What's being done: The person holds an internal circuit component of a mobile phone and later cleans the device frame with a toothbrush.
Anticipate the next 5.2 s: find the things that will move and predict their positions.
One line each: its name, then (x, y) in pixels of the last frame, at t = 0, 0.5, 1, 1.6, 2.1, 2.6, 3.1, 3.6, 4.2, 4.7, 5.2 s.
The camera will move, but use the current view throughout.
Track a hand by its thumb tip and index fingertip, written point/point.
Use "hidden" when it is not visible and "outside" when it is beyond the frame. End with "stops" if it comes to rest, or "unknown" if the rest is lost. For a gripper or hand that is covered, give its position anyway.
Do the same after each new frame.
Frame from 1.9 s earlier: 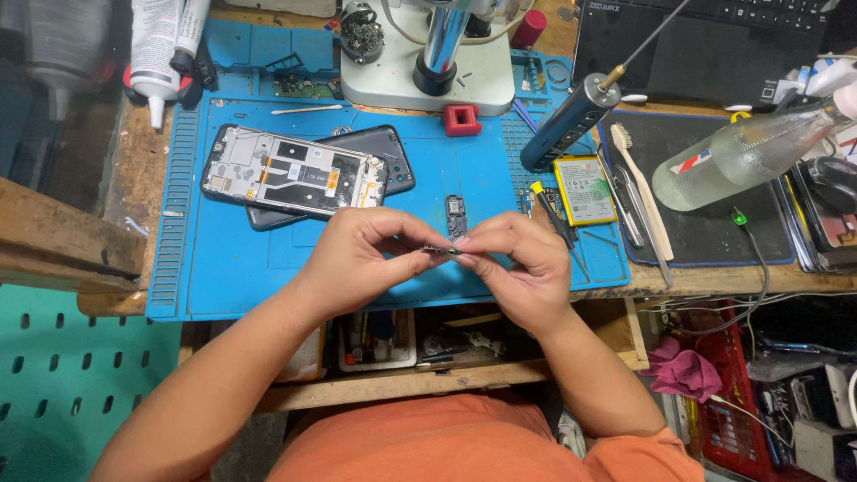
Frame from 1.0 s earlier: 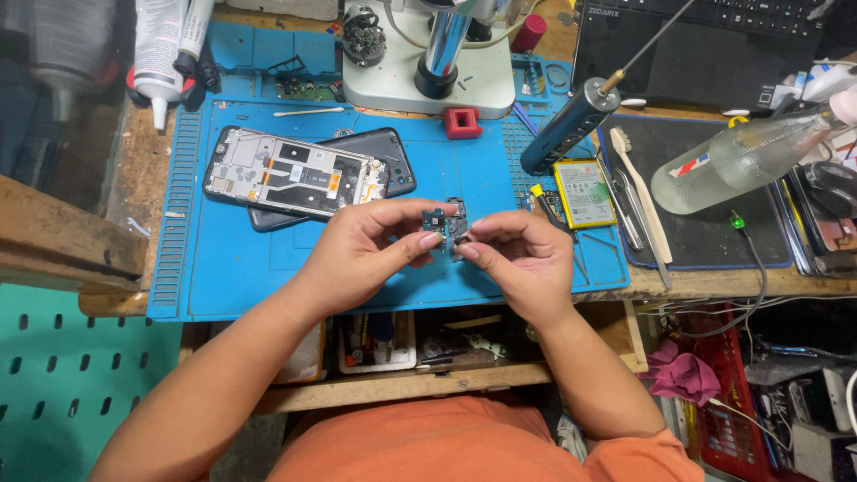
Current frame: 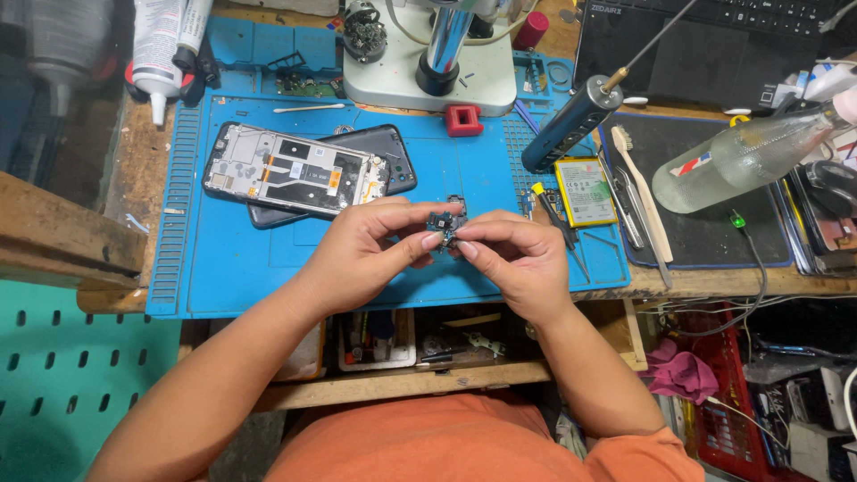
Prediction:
small circuit board: (443, 228) (444, 232) (445, 234) (449, 239) (447, 240) (447, 242) (444, 234) (440, 237) (511, 190) (459, 213) hidden
left hand: (437, 241)/(457, 209) (436, 246)/(457, 217) (438, 251)/(452, 225) (438, 256)/(439, 250) (443, 262)/(438, 258) (441, 260)/(437, 253) (428, 244)/(431, 229) (427, 243)/(429, 221) (379, 195)/(363, 202) (281, 127)/(276, 111) (329, 203)/(320, 134)
right hand: (466, 249)/(461, 236) (465, 252)/(461, 237) (462, 252)/(464, 233) (464, 241)/(461, 212) (463, 240)/(461, 221) (461, 244)/(461, 222) (465, 252)/(474, 250) (468, 251)/(473, 250) (524, 191)/(528, 174) (468, 216)/(468, 204) (453, 230)/(453, 207)

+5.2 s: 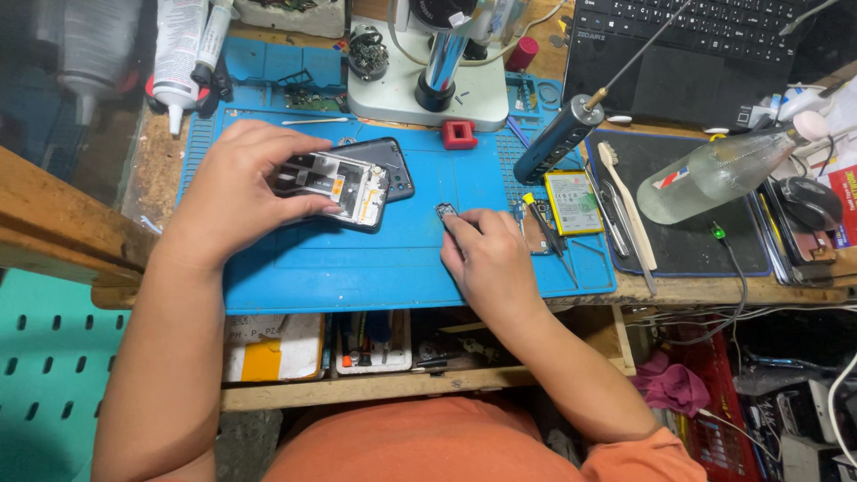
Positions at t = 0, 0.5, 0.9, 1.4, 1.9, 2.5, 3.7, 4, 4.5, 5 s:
black phone speaker module: (447, 216) (490, 186) (481, 181) hidden hidden (492, 186) stops
phone frame with screen: (305, 181) (300, 184) (299, 183) (342, 199) (411, 161) (398, 173) (426, 220) (425, 224) (411, 247) (409, 249)
left hand: (329, 210)/(323, 146) (329, 237)/(319, 142) (330, 240)/(315, 138) (350, 251)/(358, 138) (279, 151)/(264, 132) (409, 215)/(414, 189) (421, 251)/(432, 216) (436, 269)/(429, 194) (423, 276)/(388, 144) (421, 275)/(405, 157)
right hand: (446, 238)/(446, 216) (494, 206)/(498, 190) (484, 199)/(490, 175) (438, 211)/(437, 164) (466, 213)/(476, 167) (452, 235)/(459, 191) (457, 237)/(451, 203) (450, 232)/(436, 207) (432, 250)/(411, 232) (450, 253)/(448, 239)

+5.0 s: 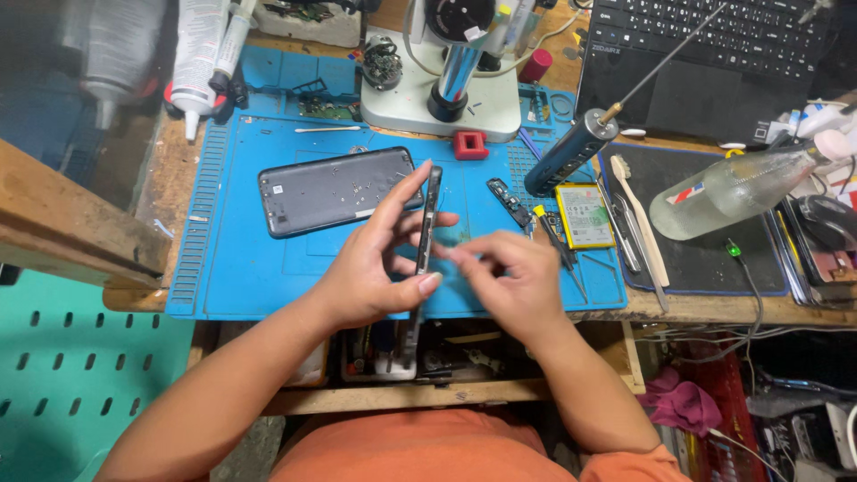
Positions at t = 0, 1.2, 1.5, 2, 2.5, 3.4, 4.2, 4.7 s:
phone frame with screen: (423, 258) (423, 272) stops
curved metal tweezers: (641, 253) (637, 241) (637, 236) (607, 271) (537, 289) (529, 283) stops
left hand: (434, 284)/(421, 167) (389, 279)/(400, 259) (388, 280)/(399, 259) (388, 280)/(400, 258) (389, 281)/(401, 259) (383, 282)/(399, 263) stops
right hand: (462, 262)/(460, 248) (643, 259)/(648, 245) (644, 258)/(653, 234) (637, 303)/(626, 272) (560, 320)/(552, 303) (549, 312)/(551, 295) stops

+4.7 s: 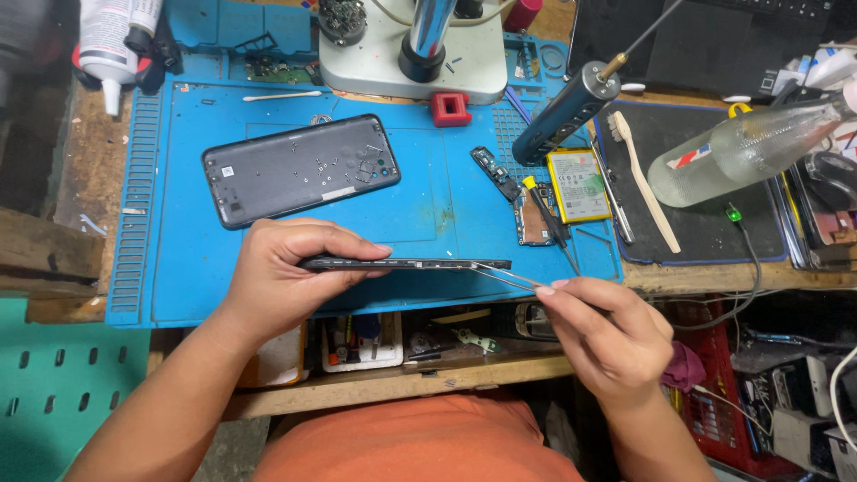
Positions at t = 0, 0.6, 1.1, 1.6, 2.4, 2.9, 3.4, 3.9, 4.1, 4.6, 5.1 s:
curved metal tweezers: (525, 283) (506, 279) (507, 281) (700, 251) (632, 226) stops
cream toothbrush: (644, 183) (644, 183) (644, 183) (644, 183) (651, 185) (674, 219) (566, 247) (538, 248) (611, 239) (564, 279) (557, 287)
left hand: (359, 274)/(375, 252) (360, 272)/(374, 251) (359, 273)/(375, 253) (368, 271)/(379, 250) (369, 259)/(377, 242) (368, 257)/(377, 238) (363, 261)/(376, 243) (360, 264)/(373, 244) stops
right hand: (546, 297)/(549, 288) (530, 294)/(529, 285) (533, 298)/(529, 283) (683, 247)/(687, 228) (654, 213)/(662, 185) (669, 227)/(672, 197) (555, 245)/(558, 236) (536, 252)/(538, 239) (602, 238)/(609, 227) (575, 297)/(519, 258) (567, 301)/(512, 261)

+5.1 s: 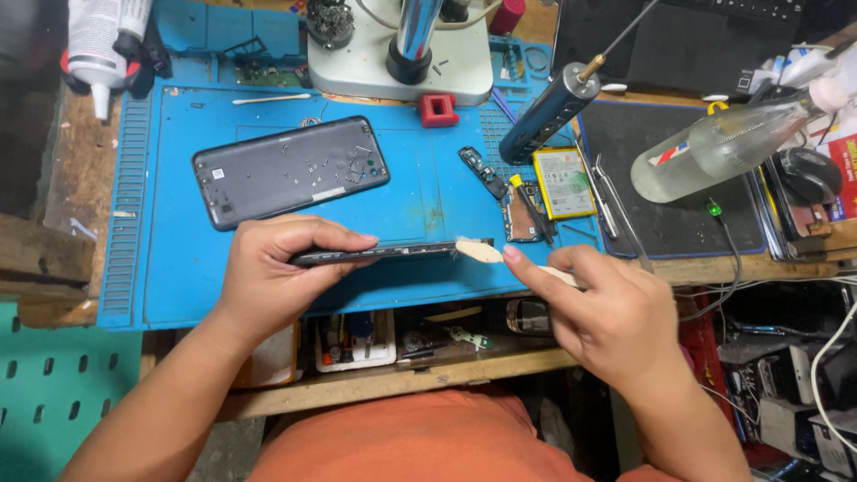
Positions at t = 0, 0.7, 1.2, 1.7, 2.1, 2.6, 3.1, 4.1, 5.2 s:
phone frame with screen: (391, 252) (393, 251) (394, 251) (393, 247) (394, 247) (392, 247) (398, 241) (435, 277) (396, 272)
cream toothbrush: (549, 273) (573, 278) (468, 260) (552, 260) (558, 264) (575, 263) (580, 257) (529, 285) (536, 263)
left hand: (354, 261)/(364, 243) (353, 262)/(366, 245) (360, 262)/(369, 240) (354, 257)/(366, 234) (360, 258)/(366, 237) (357, 257)/(365, 237) (352, 250)/(362, 234) (423, 291)/(456, 244) (393, 278)/(424, 252)
right hand: (560, 291)/(506, 253) (581, 298)/(532, 258) (467, 261)/(420, 246) (566, 278)/(508, 238) (551, 270)/(542, 248) (571, 271)/(530, 243) (536, 274)/(554, 209) (478, 293)/(478, 239) (536, 262)/(516, 260)

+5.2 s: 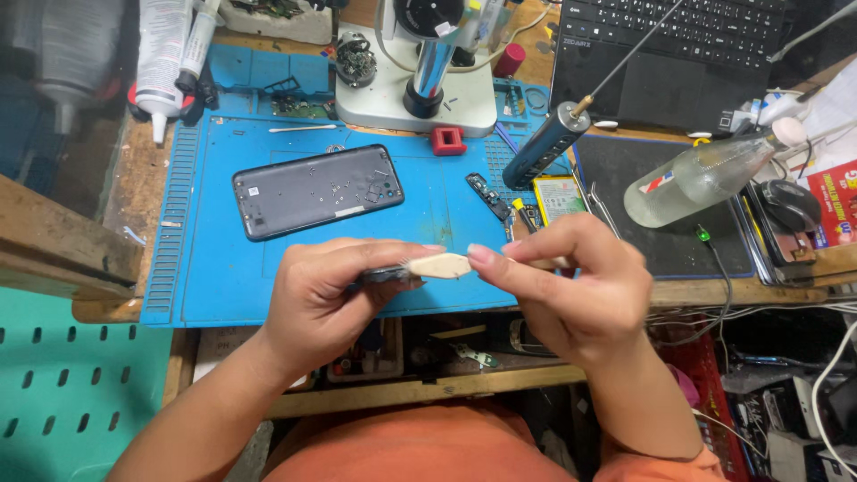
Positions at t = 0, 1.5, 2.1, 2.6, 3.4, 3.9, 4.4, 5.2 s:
phone frame with screen: (402, 273) (406, 286) (411, 283) (422, 266) (425, 261) (428, 269) stops
curved metal tweezers: (604, 212) (604, 212) (604, 212) (605, 211) (607, 210) (610, 216) (480, 265) (476, 267)
cream toothbrush: (522, 265) (488, 281) (535, 268) (605, 223) (587, 205) stops
left hand: (398, 279)/(426, 254) (386, 302)/(407, 271) (382, 295)/(404, 271) (395, 287)/(402, 259) (394, 290)/(406, 255) (397, 297)/(417, 259) stops
right hand: (523, 266)/(504, 261) (487, 296)/(453, 282) (533, 288)/(492, 262) (610, 237)/(607, 228) (617, 230)/(626, 212) (610, 241)/(616, 211) (497, 286)/(493, 266) (503, 291)/(487, 268)

